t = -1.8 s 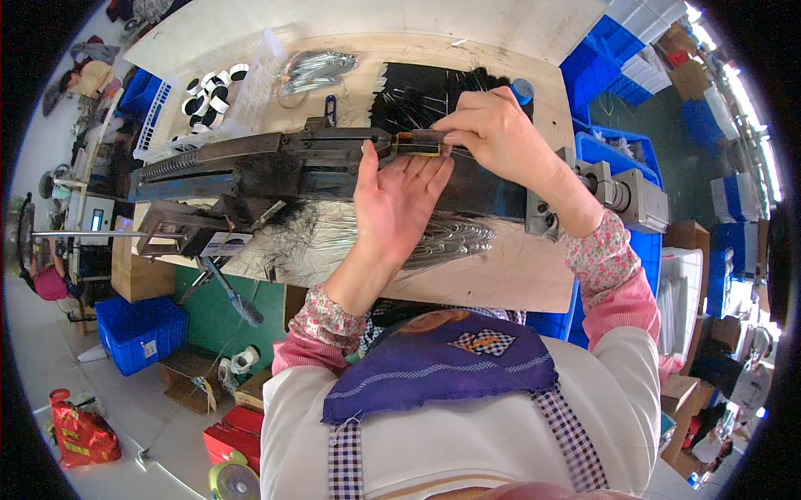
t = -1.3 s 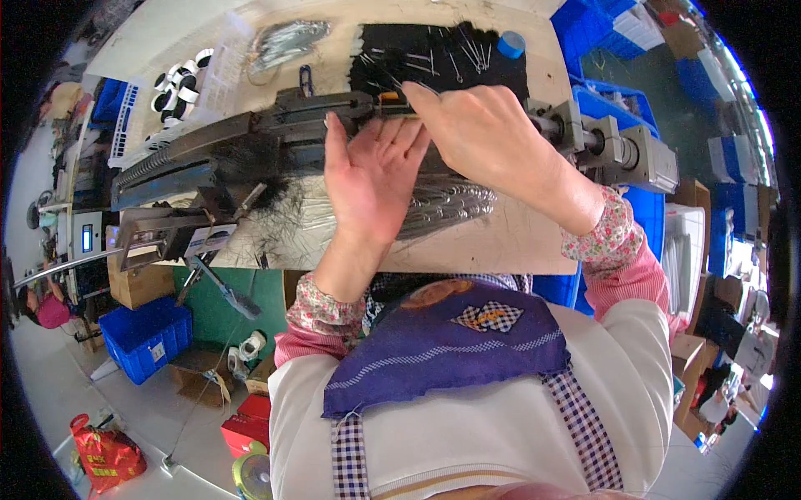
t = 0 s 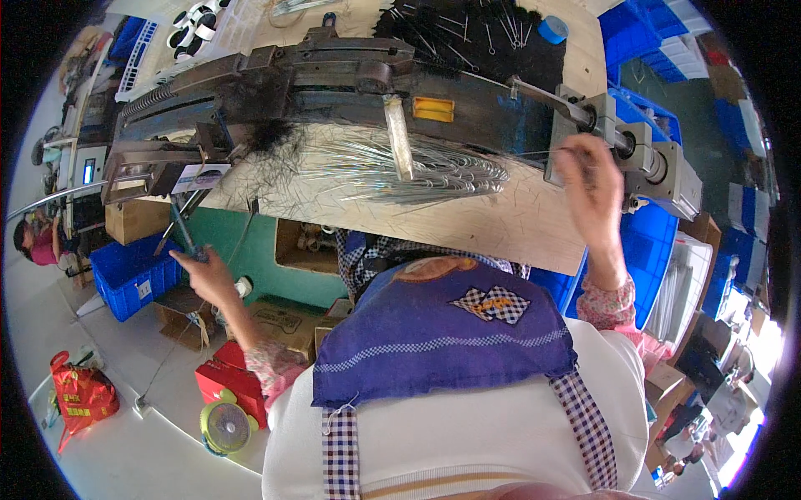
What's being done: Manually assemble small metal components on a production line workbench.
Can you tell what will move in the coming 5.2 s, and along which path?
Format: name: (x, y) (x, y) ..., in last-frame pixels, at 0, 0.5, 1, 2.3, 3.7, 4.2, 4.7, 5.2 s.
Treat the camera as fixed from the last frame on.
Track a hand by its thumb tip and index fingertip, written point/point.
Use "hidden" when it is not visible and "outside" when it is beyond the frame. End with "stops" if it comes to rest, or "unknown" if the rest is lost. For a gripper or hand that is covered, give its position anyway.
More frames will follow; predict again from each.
yellow bristle holder: (433, 109) (433, 109) (433, 109) (433, 109) (532, 78) (445, 63) (425, 63) (434, 65)
flat gray metal plate: hidden (573, 102) (483, 96) (419, 61) (581, 71) (464, 29) (440, 58) (455, 52)
silver clamp lever: (398, 137) (398, 137) (298, 98) (386, 124) (383, 136) stops
blue-handled lever: (194, 250) (217, 254) stops
wire brush stem: (538, 154) (345, 144) (212, 108) (383, 55) (474, 75) stops
left hand: (207, 244)/(173, 250) (350, 158)/(365, 162) (237, 123)/(242, 96) (427, 131)/(420, 122) (465, 69)/(474, 89) (430, 69)/(452, 88) (358, 60)/(448, 57) (368, 67)/(451, 60)
right hand: (558, 156)/(561, 143) (538, 92)/(541, 77) (509, 105)/(512, 96) (406, 66)/(411, 56) (556, 83)/(543, 59) (463, 59)/(451, 48) (481, 72)/(453, 39) (482, 58)/(476, 49)

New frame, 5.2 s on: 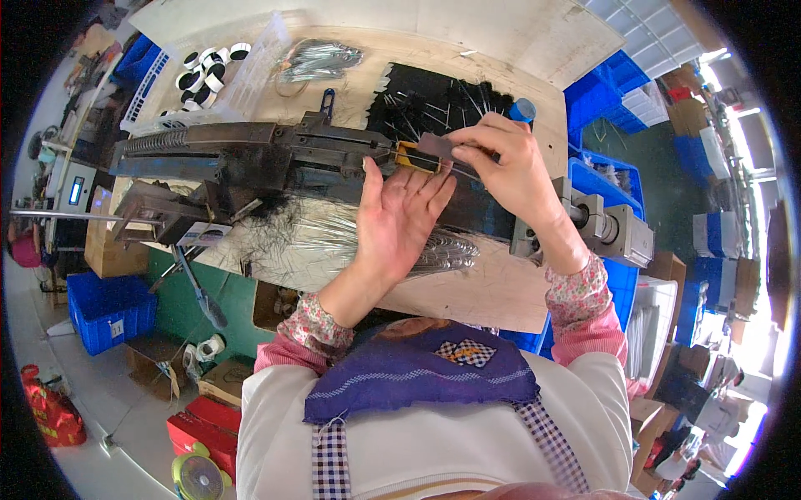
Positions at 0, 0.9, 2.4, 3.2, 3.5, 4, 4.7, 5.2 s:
yellow bristle holder: (419, 157) (418, 154) (418, 155) (416, 156) (412, 153) (438, 191) stops
flat gray metal plate: (437, 146) (431, 157) (456, 133) (433, 146) (473, 166) (534, 202) (600, 251) (515, 185)
blue-handled lever: (210, 310) (210, 310) (210, 310) (210, 310) (210, 310) (210, 310) (190, 296) (216, 306)
wire brush stem: hidden hidden hidden hidden hidden hidden (537, 242) (419, 215)
left hand: (364, 157)/(433, 152) (362, 150)/(431, 157) (363, 157)/(422, 155) (356, 159)/(416, 155) (358, 149)/(404, 169) (420, 203)/(429, 196) (210, 289)/(173, 287) (358, 245)/(365, 246)
right hand: (459, 152)/(455, 143) (454, 165)/(453, 154) (474, 138)/(473, 128) (452, 167)/(450, 137) (440, 178)/(447, 164) (444, 261)/(446, 249) (573, 234)/(570, 226) (503, 183)/(506, 176)

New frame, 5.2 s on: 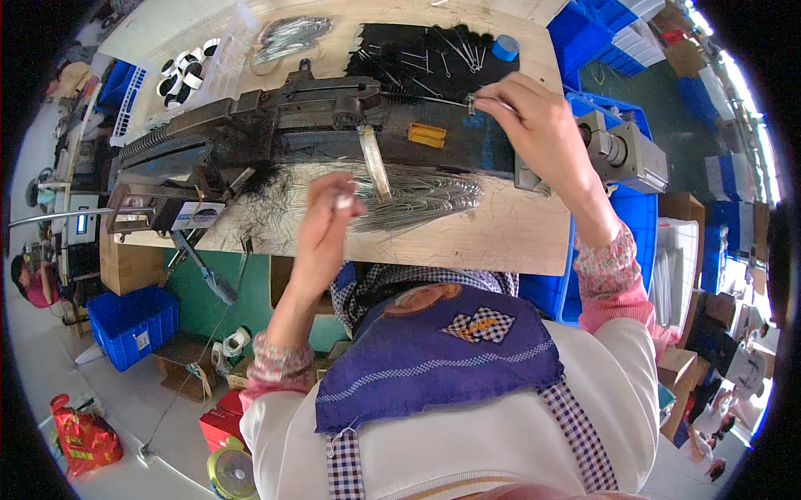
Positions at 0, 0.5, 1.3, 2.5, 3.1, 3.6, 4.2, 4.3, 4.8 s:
yellow bristle holder: (427, 135) (427, 135) (427, 135) (458, 167) (489, 102) (390, 97) stops
flat gray metal plate: (498, 104) (457, 121) (408, 82) hidden (522, 83) (405, 76) (432, 34) (404, 65) (388, 87)
silver clamp lever: (374, 162) (273, 149) (355, 157) stops
wire brush stem: (400, 141) (206, 151) (365, 87) (418, 95) stops
left hand: (343, 192)/(354, 195) (226, 185)/(236, 164) (331, 127)/(335, 115) (238, 198)/(254, 198) (421, 94)/(432, 112) (397, 96)/(409, 111) (335, 88)/(420, 88) (332, 91)/(416, 87) (332, 102)/(396, 88)
right hand: (485, 103)/(487, 96) (469, 118)/(471, 115) (394, 93)/(392, 81) (458, 156)/(472, 148) (499, 86)/(494, 77) (397, 89)/(387, 76) (447, 52)/(442, 26) (438, 79)/(417, 51) (414, 82)/(400, 73)

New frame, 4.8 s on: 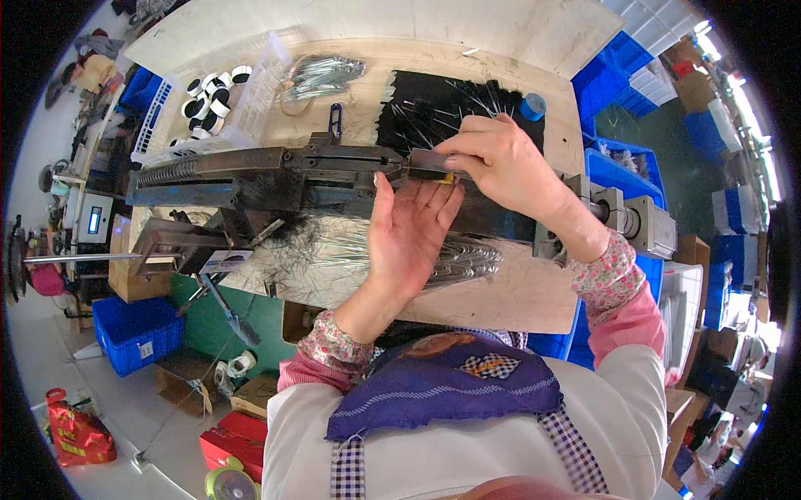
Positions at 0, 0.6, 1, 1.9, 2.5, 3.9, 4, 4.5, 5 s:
yellow bristle holder: (432, 171) (431, 170) (432, 170) (419, 165) (448, 196) (448, 200) (448, 200) (448, 200) hidden
flat gray metal plate: (431, 160) (440, 152) (440, 162) hidden hidden hidden (487, 184) (487, 174) (487, 163)
silver clamp lever: (405, 251) (405, 251) (405, 251) (405, 251) (405, 251) (405, 251) (412, 244) (396, 238) (396, 238)
wire brush stem: (463, 182) (463, 182) (463, 182) (463, 182) (463, 182) (479, 191) (458, 185) (456, 141) hidden
wire brush stem: hidden hidden hidden hidden hidden hidden (422, 222) (441, 191) (460, 160)
left hand: (376, 172)/(437, 160) (371, 173)/(434, 165) (372, 174)/(437, 164) (374, 170)/(422, 181) (433, 215)/(440, 202) (394, 263)/(405, 268) (429, 253)/(437, 261) (307, 275)/(328, 272) (456, 181)/(449, 175)
right hand: (456, 158)/(444, 148) (466, 163)/(459, 156) (465, 168)/(459, 161) (456, 193)/(455, 173) (466, 267)/(461, 256) (522, 187)/(516, 171) (498, 187)/(488, 172) (496, 173)/(489, 163) (477, 185)/(474, 162)

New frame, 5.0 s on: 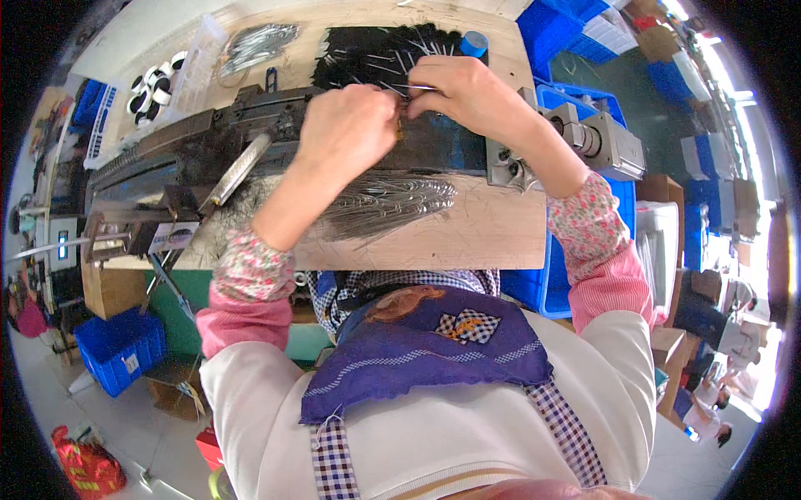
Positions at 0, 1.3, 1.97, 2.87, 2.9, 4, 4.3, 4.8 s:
yellow bristle holder: hidden (388, 123) (485, 242) (418, 67) (418, 65) (368, 100) (352, 98) (366, 101)
flat gray metal plate: (422, 87) hidden hidden hidden hidden hidden (363, 100) (369, 91)
left hand: (393, 111)/(386, 108) (204, 206)/(220, 202) (400, 103)/(412, 121) (409, 102)/(422, 121) (410, 104)/(423, 123) (325, 100)/(395, 91) (307, 111)/(372, 90) (311, 108)/(374, 94)
right hand: (414, 110)/(409, 89) (390, 114)/(397, 103) (481, 225)/(482, 216) (431, 62)/(417, 47) (431, 62)/(417, 47) (401, 70)/(387, 49) (402, 108)/(371, 84) (395, 92)/(387, 84)

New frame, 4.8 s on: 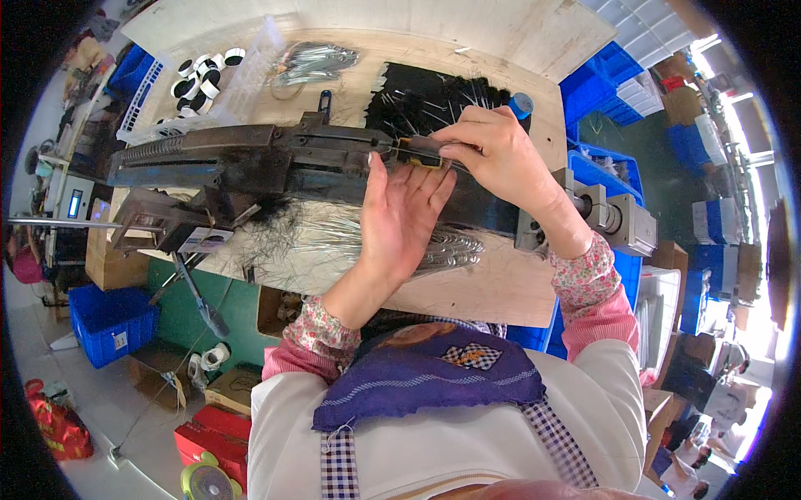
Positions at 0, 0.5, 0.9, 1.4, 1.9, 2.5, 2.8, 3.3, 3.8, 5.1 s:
yellow bristle holder: (421, 154) (420, 149) (420, 152) (406, 142) (416, 152) (429, 166) (432, 197) stops
flat gray metal plate: (425, 145) (433, 144) (432, 145) (406, 153) (433, 133) (519, 166) (557, 186) (610, 218) (519, 180) hidden
blue-handled lever: (214, 319) (214, 319) (214, 319) (214, 319) (214, 319) (214, 319) (214, 319) (182, 315) (248, 322) (248, 322)
wire brush stem: hidden hidden hidden hidden hidden hidden hidden (537, 224) (343, 218) (471, 189)
left hand: (371, 150)/(430, 148) (367, 145)/(429, 151) (364, 154)/(429, 146) (359, 154)/(428, 149) (347, 159)/(414, 157) (397, 163)/(421, 158) (414, 225)/(430, 202) (194, 308)/(156, 305) (358, 255)/(368, 257) (456, 205)/(451, 196)
right hand: (450, 151)/(443, 142) (458, 151)/(449, 141) (452, 149)/(444, 139) (431, 156)/(424, 150) (450, 147)/(444, 120) (463, 232)/(459, 214) (433, 256)/(427, 245) (582, 210)/(579, 202) (498, 183)/(496, 165) (487, 108)/(496, 96)

